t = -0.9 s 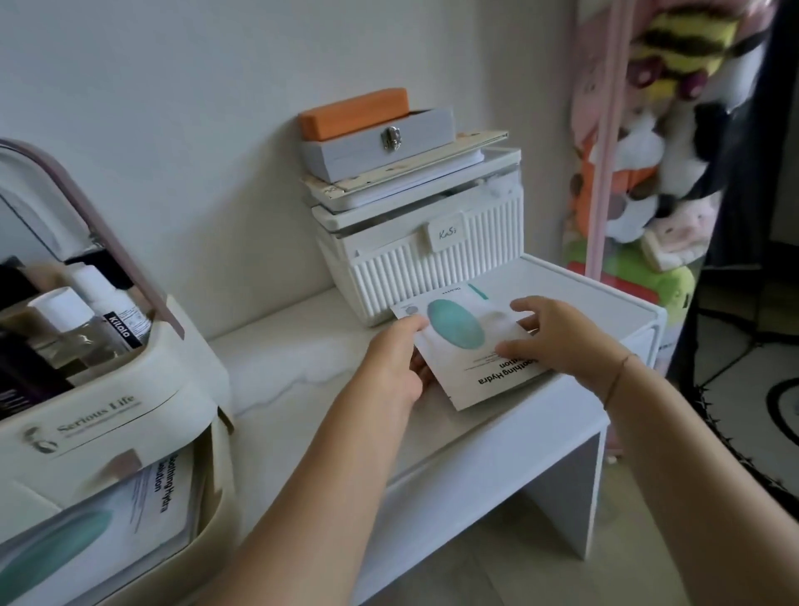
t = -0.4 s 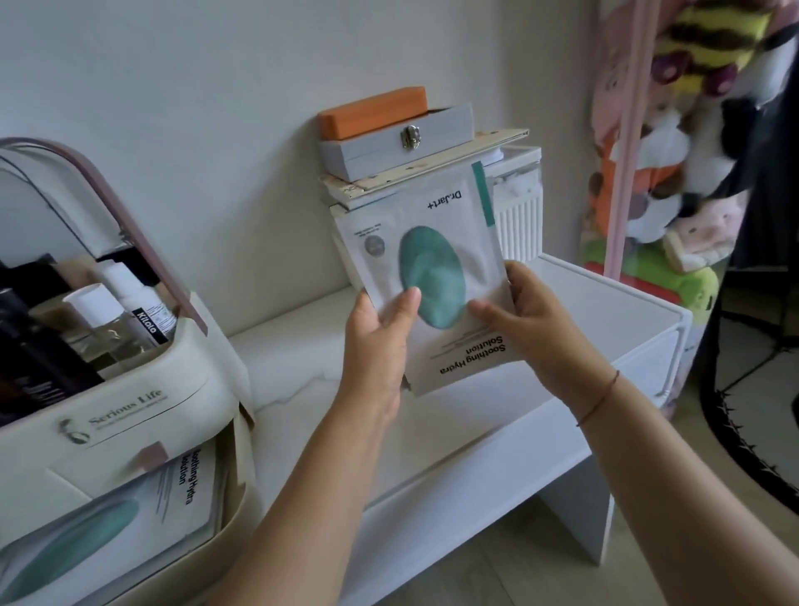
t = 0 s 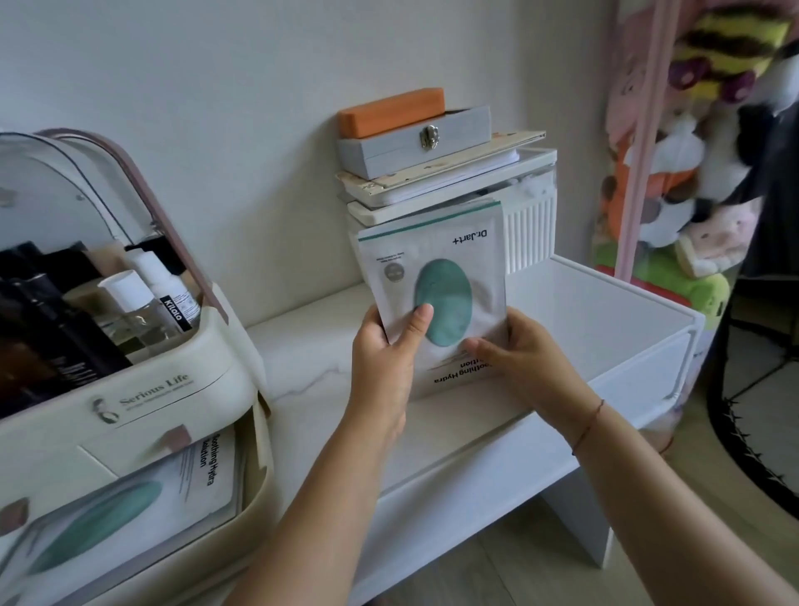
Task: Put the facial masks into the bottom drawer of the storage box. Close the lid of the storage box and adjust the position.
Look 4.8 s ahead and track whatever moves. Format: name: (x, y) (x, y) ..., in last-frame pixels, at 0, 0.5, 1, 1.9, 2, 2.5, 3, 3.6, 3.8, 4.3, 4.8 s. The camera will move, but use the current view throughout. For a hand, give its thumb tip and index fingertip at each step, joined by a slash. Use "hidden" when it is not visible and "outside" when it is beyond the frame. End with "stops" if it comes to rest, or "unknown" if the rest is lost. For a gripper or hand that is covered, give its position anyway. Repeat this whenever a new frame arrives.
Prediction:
white and teal facial mask packets: (439, 300) (209, 523) outside outside outside outside outside hidden hidden hidden hidden
wide cream drawer with pink tab: (156, 537) (156, 537) (156, 537) (156, 537) (156, 537) (144, 576) (147, 500) (104, 500) stops
left hand: (430, 305)/(415, 294) (158, 464)/(180, 407) outside outside/(35, 566) outside/(47, 558) outside (48, 541)/outside (17, 523)/outside outside outside outside
right hand: (463, 340)/(459, 315) (333, 444)/(328, 419) outside/(74, 554) (175, 547)/(178, 517) (165, 547)/(178, 516) (153, 582)/(173, 472) (192, 467)/(250, 377) (194, 429)/(248, 362) (80, 347)/(137, 273) (108, 292)/(128, 254) (125, 310)/(151, 264)

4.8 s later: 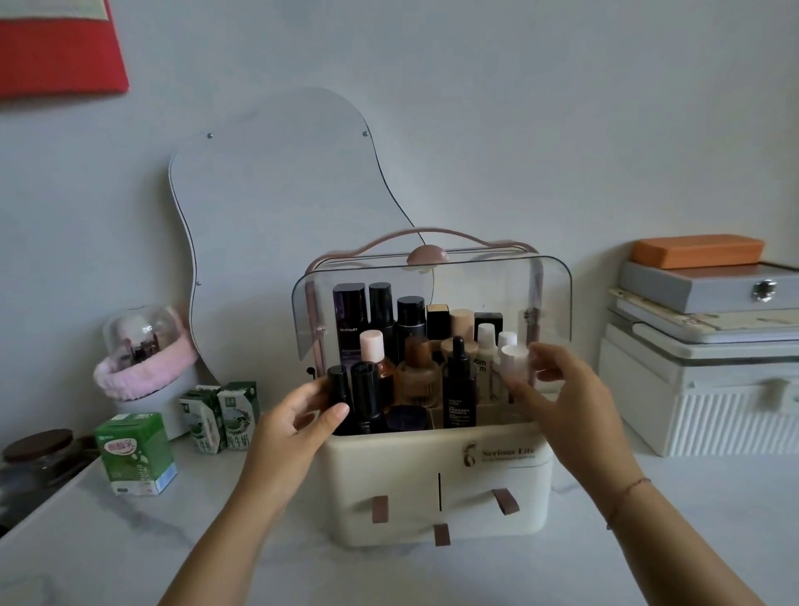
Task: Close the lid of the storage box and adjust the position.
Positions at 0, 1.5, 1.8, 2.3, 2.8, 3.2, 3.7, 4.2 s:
clear lid with apple logo: (431, 294) (431, 294) (434, 300) (431, 336) (440, 334) stops
cream cosmetics storage box: (434, 422) (434, 422) (434, 422) (434, 422) (435, 419) (450, 411) (549, 376) (552, 361)
left hand: (344, 410)/(339, 380) (273, 332)/(284, 302) (266, 330)/(301, 303) (312, 425)/(317, 389) (368, 472)/(339, 423) (385, 465)/(359, 424) (504, 418)/(462, 386) (508, 394)/(474, 372)
right hand: (507, 379)/(524, 347) (532, 317)/(575, 292) (545, 320)/(554, 283) (538, 407)/(543, 362) (493, 481)/(513, 427) (511, 476)/(527, 434) (608, 428)/(612, 429) (610, 409)/(618, 440)

